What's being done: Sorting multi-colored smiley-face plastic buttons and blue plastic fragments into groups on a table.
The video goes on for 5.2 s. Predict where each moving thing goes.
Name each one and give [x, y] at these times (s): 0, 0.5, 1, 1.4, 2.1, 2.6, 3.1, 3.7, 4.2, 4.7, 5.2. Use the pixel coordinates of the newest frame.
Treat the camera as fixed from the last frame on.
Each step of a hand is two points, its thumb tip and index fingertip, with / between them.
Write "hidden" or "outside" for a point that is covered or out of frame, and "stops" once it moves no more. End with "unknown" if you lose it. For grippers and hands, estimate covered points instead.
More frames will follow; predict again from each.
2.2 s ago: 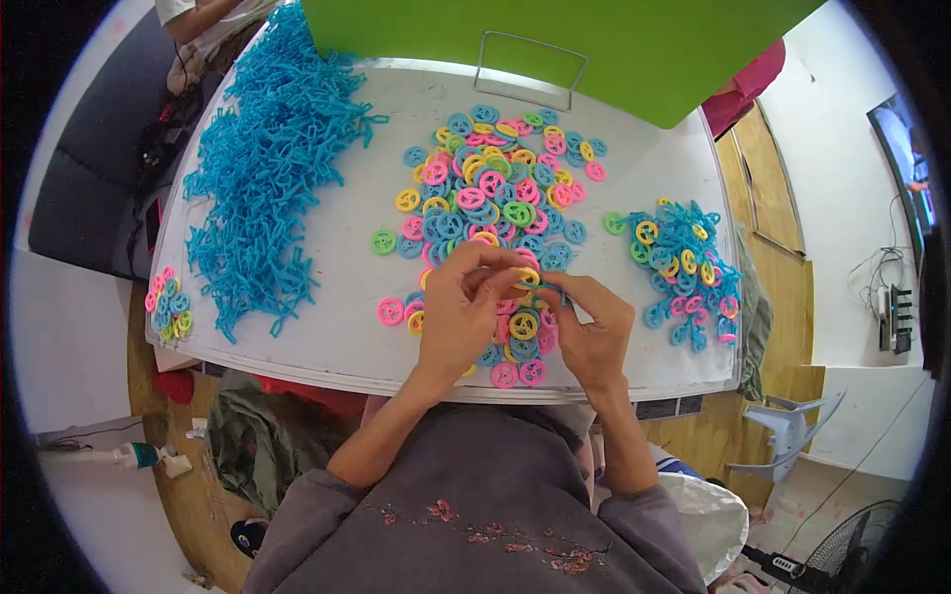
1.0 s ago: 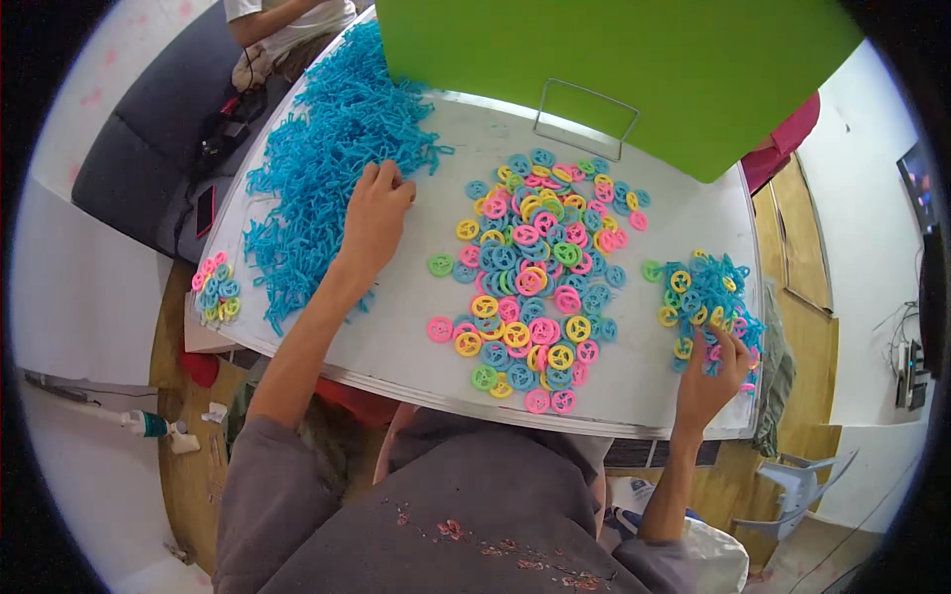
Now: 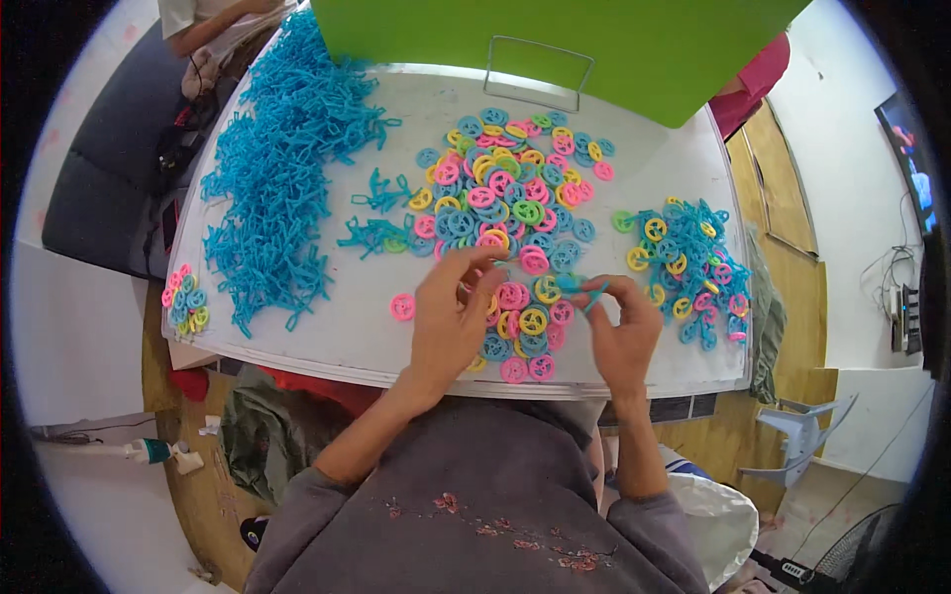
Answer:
blue plastic frame piece: [582, 290] [607, 300] [582, 307] [582, 298] [582, 292] [588, 295] [581, 299] [604, 301] [611, 288] [608, 302] [585, 303]
yellow wheel-shaped button: [547, 290] [551, 278] [548, 293] [545, 290] [553, 291] [553, 282] [549, 301] [595, 329] [594, 317] [601, 337] [579, 346]
yellow wheel-shaped button: [533, 319] [533, 319] [533, 319] [533, 319] [533, 319] [533, 319] hidden hidden [536, 318] [549, 304] [557, 292]
left hand: [505, 280]/[504, 261] [553, 285]/[556, 272] [546, 288]/[549, 283] [542, 289]/[549, 280] [531, 287]/[552, 271] [530, 283]/[552, 269] [549, 299]/[556, 280] [562, 311]/[567, 291] [529, 320]/[531, 306] [535, 308]/[532, 293] [549, 292]/[550, 276]
right hand: [579, 299]/[586, 284] [596, 305]/[604, 293] [572, 316]/[578, 304] [570, 303]/[575, 299] [571, 292]/[570, 302] [570, 292]/[577, 294] [598, 324]/[580, 288] [600, 305]/[598, 286] [604, 294]/[606, 274] [600, 300]/[601, 287] [578, 299]/[571, 293]

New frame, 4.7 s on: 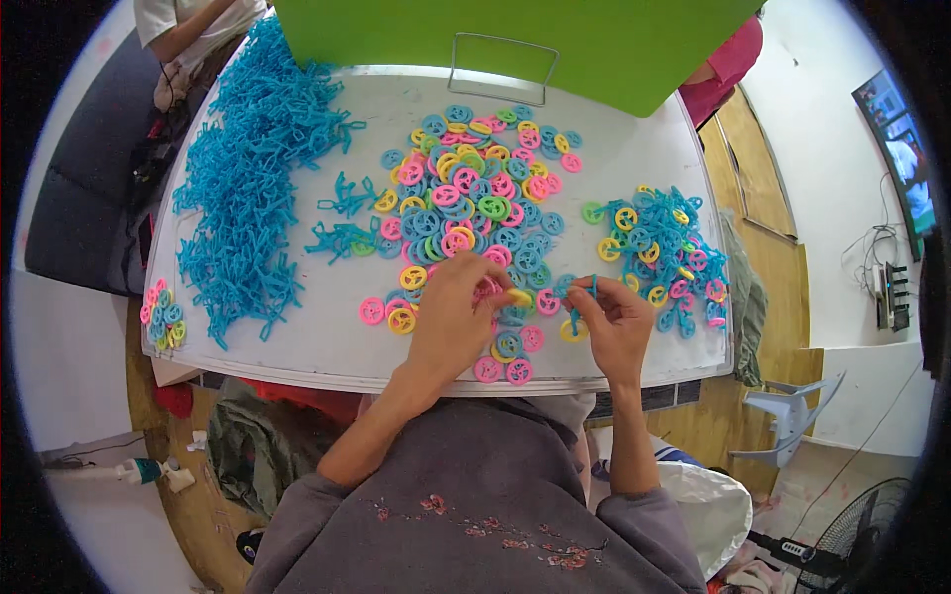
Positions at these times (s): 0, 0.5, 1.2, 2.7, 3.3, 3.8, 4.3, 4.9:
blue plastic frame piece: [580, 294] [555, 296] [534, 297] [539, 290] [537, 292] [536, 291] [547, 298] [561, 268]
yellow wheel-shaped button: [574, 330] [551, 339] [527, 339] [537, 334] [521, 329] [520, 332] [532, 313] [547, 288]
yellow wheel-shaped button: [519, 298] [525, 286] [507, 289] [511, 284] [511, 284] [511, 283] [521, 292] [543, 278]
left hand: [506, 304]/[500, 289] [517, 287]/[518, 271] [500, 290]/[500, 281] [501, 286]/[507, 269] [500, 280]/[507, 267] [501, 278]/[507, 270] [502, 288]/[515, 282] [526, 292]/[523, 272]
right hand: [571, 292]/[572, 279] [548, 293]/[541, 286] [530, 292]/[525, 297] [530, 288]/[524, 280] [527, 297]/[531, 284] [525, 294]/[532, 286] [540, 300]/[544, 288] [587, 280]/[593, 247]

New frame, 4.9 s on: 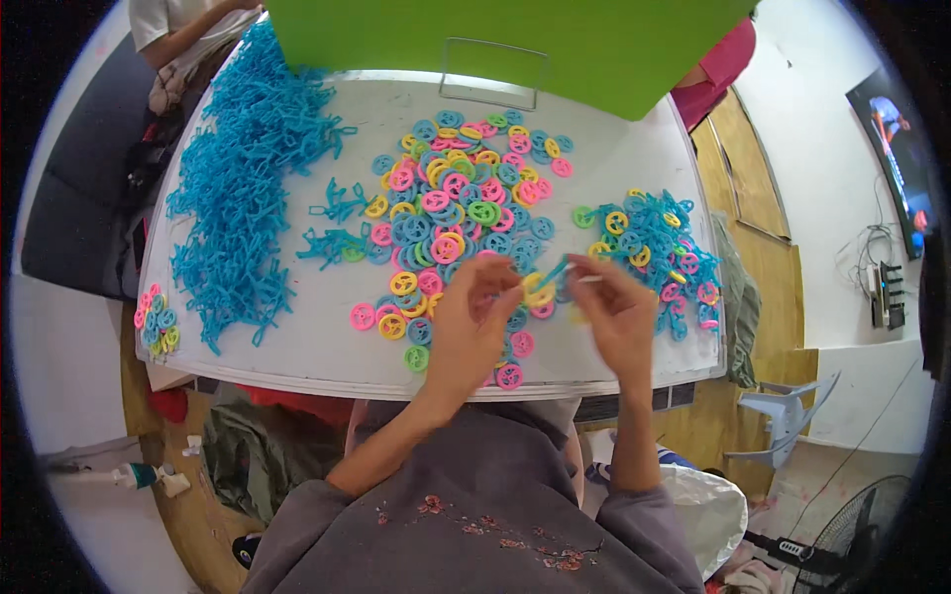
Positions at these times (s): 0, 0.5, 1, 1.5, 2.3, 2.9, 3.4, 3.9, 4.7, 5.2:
blue plastic frame piece: [553, 273] [682, 220] hidden hidden hidden hidden hidden hidden hidden hidden
yellow wheel-shaped button: [535, 284] [673, 226] hidden hidden hidden hidden hidden hidden hidden hidden
blue plastic frame piece: hidden hidden hidden [342, 214] [513, 310] [577, 324] [612, 303] [583, 313] [572, 315] [562, 308]
blue wheel-shaped button: hidden [561, 291] [561, 291] [561, 291] [561, 291] [561, 291] [565, 278] [549, 310] [543, 309] [543, 292]
left hand: [518, 298]/[516, 278] [685, 587]/outside [660, 575]/outside outside [477, 295]/[484, 284] [554, 319]/[564, 305] [566, 290]/[565, 273] [550, 299]/[544, 292] [546, 302]/[537, 297] [533, 290]/[543, 277]
right hand: [579, 285]/[585, 253] [697, 225]/[700, 221] [505, 244]/[505, 215] [366, 224]/[370, 207] [544, 285]/[515, 267] [580, 317]/[582, 295] [610, 307]/[621, 289] [571, 315]/[574, 304] [562, 318]/[564, 306] [559, 298]/[561, 294]

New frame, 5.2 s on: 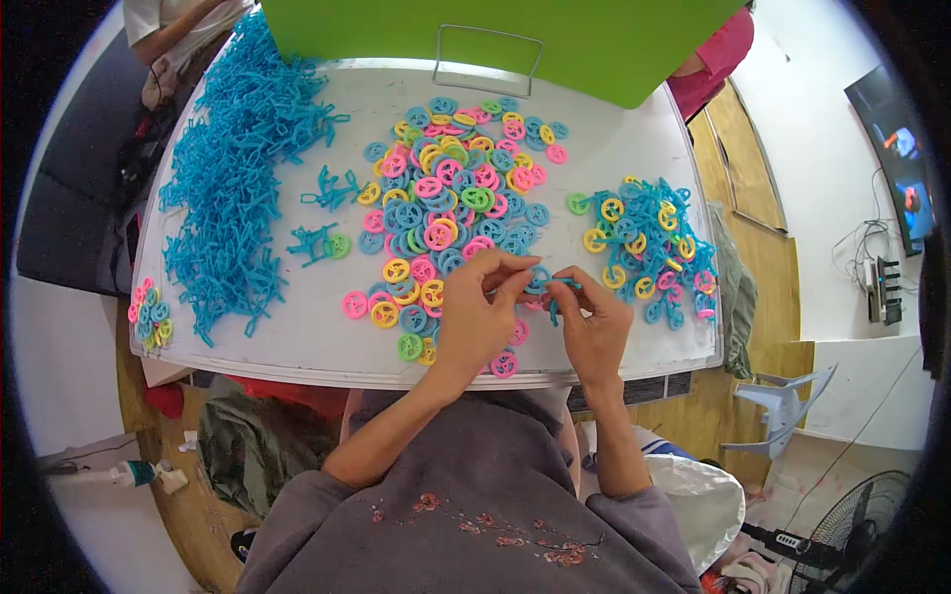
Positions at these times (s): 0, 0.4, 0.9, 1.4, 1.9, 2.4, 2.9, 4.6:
blue plastic frame piece: [556, 294] [552, 296] [546, 291] [583, 276] [557, 280] [547, 284] [556, 277] [548, 269]
blue wheel-shaped button: [536, 278] [533, 277] [523, 278] [583, 281] hidden hidden hidden hidden
left hand: [526, 276]/[536, 263] [521, 274]/[529, 264] [515, 266]/[519, 265] [514, 242]/[516, 221] [522, 265]/[523, 250] [507, 269]/[507, 263] [509, 271]/[514, 266] [509, 265]/[505, 260]
right hand: [552, 284]/[554, 280] [549, 282]/[546, 286] [552, 303]/[555, 275] [579, 285]/[583, 270] [560, 290]/[562, 274] [546, 293]/[546, 283] [545, 283]/[542, 276] [539, 270]/[529, 273]

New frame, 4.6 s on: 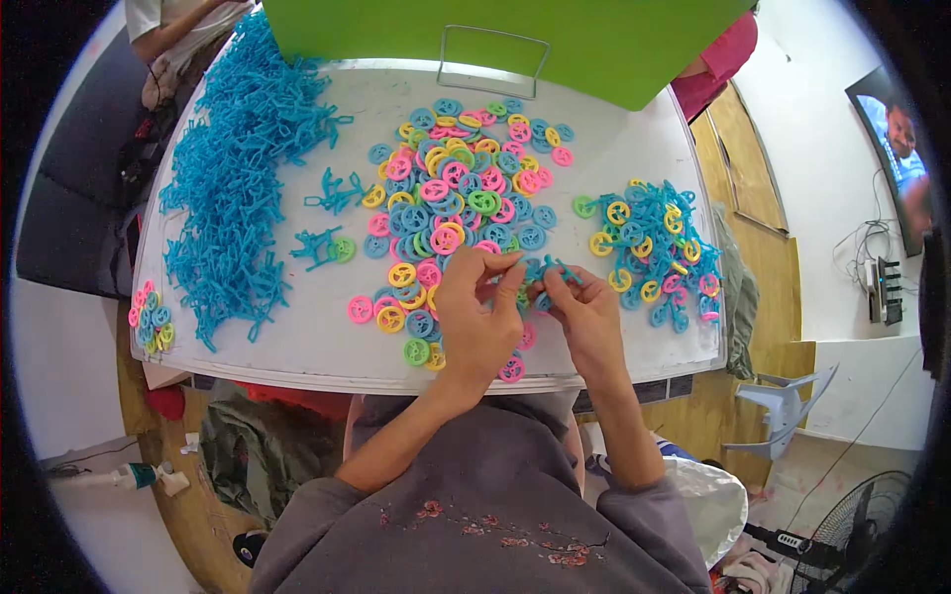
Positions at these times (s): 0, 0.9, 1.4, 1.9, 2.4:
blue plastic frame piece: [556, 273] [645, 232] hidden hidden hidden
blue wheel-shaped button: [532, 272] [626, 235] hidden hidden hidden
blue plastic frame piece: [315, 247] [315, 247] [282, 243] [486, 302] [603, 285]
left hand: [517, 270]/[512, 264] [412, 253]/[405, 228] [267, 239]/[265, 231] [459, 272]/[463, 264] [545, 294]/[549, 274]
right hand: [546, 274]/[535, 277] [658, 240]/[660, 231] [686, 211]/[697, 199] [512, 295]/[502, 281] [597, 293]/[595, 286]

